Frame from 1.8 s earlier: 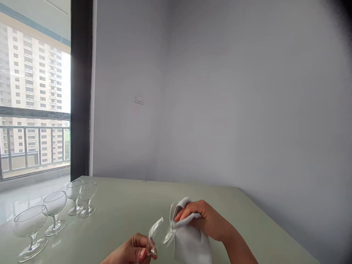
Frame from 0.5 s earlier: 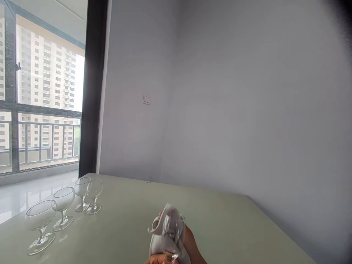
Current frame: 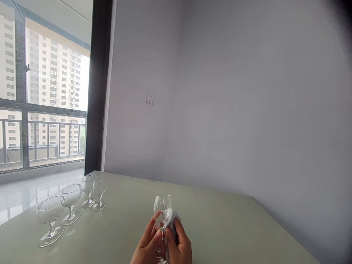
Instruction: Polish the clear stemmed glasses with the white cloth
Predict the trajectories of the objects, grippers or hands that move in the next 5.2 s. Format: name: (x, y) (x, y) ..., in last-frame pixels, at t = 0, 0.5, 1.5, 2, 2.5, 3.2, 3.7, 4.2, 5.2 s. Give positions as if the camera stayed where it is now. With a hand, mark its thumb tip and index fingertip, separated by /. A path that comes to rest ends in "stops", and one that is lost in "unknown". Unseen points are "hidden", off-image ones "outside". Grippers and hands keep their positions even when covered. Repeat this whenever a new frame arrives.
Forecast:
white cloth: (171, 229) (159, 235) (159, 240) (156, 251) (151, 258) (159, 254) (146, 251) outside (171, 263)
clear stemmed glass: (162, 217) (156, 216) (139, 213) (136, 213) (137, 212) (140, 215) (139, 207) (164, 225) (210, 201)
left hand: (159, 228)/(159, 213) (153, 221)/(163, 221) (151, 219)/(156, 223) (147, 220)/(149, 229) (147, 221)/(149, 226) (150, 218)/(152, 220) (149, 214)/(148, 225) (159, 241)/(162, 242) (161, 255)/(166, 258)
right hand: (168, 228)/(170, 217) (157, 249)/(148, 245) (162, 246)/(158, 244) (163, 233)/(155, 235) (159, 239)/(144, 242) (165, 229)/(166, 227) outside/(143, 260) (154, 237)/(156, 223) (207, 201)/(207, 203)

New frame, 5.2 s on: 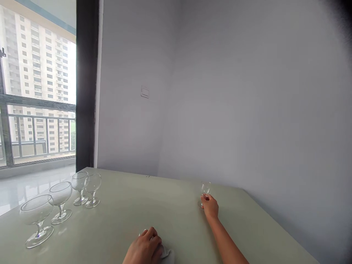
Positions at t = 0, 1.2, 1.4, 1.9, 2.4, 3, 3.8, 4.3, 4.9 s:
white cloth: (167, 255) (147, 252) (147, 252) (147, 252) (151, 247) (165, 227) (155, 245) (158, 247) (164, 233)
clear stemmed glass: (92, 189) (92, 189) (92, 189) (92, 189) (134, 201) (156, 226) (152, 245) (153, 246) (159, 229)
left hand: (157, 248)/(162, 250) (132, 212)/(133, 211) (118, 205)/(117, 203) (101, 190)/(99, 190) (136, 207)/(136, 207) (149, 229)/(150, 222) (151, 251)/(153, 234) (149, 250)/(152, 235) (148, 237)/(151, 230)
right hand: (202, 194)/(202, 196) (205, 201)/(209, 200) unknown

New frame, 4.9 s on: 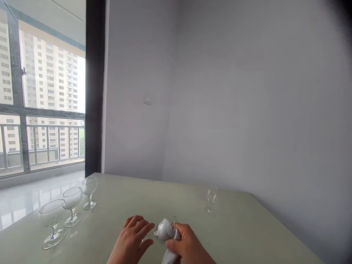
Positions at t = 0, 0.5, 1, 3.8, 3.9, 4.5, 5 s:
white cloth: (168, 236) (169, 236) (168, 236) (158, 219) (147, 222) (145, 245) (137, 240)
clear stemmed glass: (163, 232) (163, 232) (163, 233) hidden (146, 210) (145, 213) (140, 210)
left hand: (153, 241)/(156, 233) (155, 244)/(157, 236) (157, 247)/(158, 238) unknown
right hand: (167, 244)/(165, 235) (169, 246)/(165, 233) (166, 250)/(165, 244) (160, 218)/(160, 215) (150, 231)/(146, 224) (152, 241)/(146, 244) (141, 241)/(140, 239)

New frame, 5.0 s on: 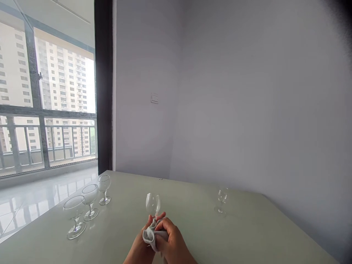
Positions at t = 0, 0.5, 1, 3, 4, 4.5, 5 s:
white cloth: (152, 238) (161, 248) (160, 239) hidden (159, 247) (159, 247) (171, 236)
clear stemmed glass: (153, 209) (144, 208) (139, 213) (238, 201) stops
clear stemmed glass: (75, 215) (75, 215) (75, 215) (75, 215) (75, 215) (75, 213) (95, 228)
left hand: (154, 215)/(164, 217) (149, 212)/(155, 214) (156, 217)/(155, 217) unknown
right hand: (155, 238)/(154, 237) (157, 235)/(157, 238) (160, 231)/(156, 231) (231, 207)/(233, 209) unknown

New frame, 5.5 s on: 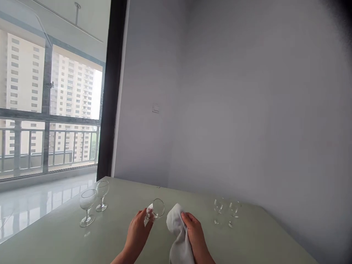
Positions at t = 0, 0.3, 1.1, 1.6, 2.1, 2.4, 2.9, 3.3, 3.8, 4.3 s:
white cloth: (179, 233) (176, 223) (183, 235) (169, 220) (172, 235) (169, 239) (174, 244) (169, 243) (171, 243) (177, 238)
clear stemmed glass: (156, 210) (168, 214) (165, 220) (162, 220) (167, 229) (167, 229) (169, 234) (169, 223) (173, 220) (177, 218)
left hand: (152, 216)/(153, 214) (161, 221)/(163, 224) (157, 225)/(158, 230) (157, 223)/(157, 230) (162, 234)/(164, 238) (164, 233)/(166, 233) (163, 239)/(162, 240) (164, 229)/(162, 231) (162, 227)/(164, 226) (162, 229)/(167, 226)
right hand: (182, 212)/(181, 222) (175, 218)/(169, 215) (186, 210)/(182, 210) (171, 233)/(163, 228) (175, 257)/(168, 249) (173, 251)/(167, 249) (176, 251)/(173, 247) (174, 229)/(172, 230) (176, 221)/(174, 222) (179, 222)/(178, 224)

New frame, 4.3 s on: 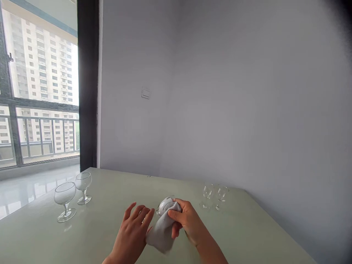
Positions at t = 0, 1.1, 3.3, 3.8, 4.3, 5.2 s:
white cloth: (164, 228) (159, 236) hidden (161, 219) (156, 225) (146, 235)
clear stemmed glass: (164, 208) (156, 224) (162, 211) (161, 205) (144, 206) (135, 205)
left hand: (149, 220)/(155, 215) (146, 233)/(145, 235) (156, 222)/(158, 246) (158, 230)/(163, 235) (151, 212)/(155, 207) (146, 209)/(142, 206)
right hand: (167, 212)/(166, 213) (167, 248)/(157, 241) unknown

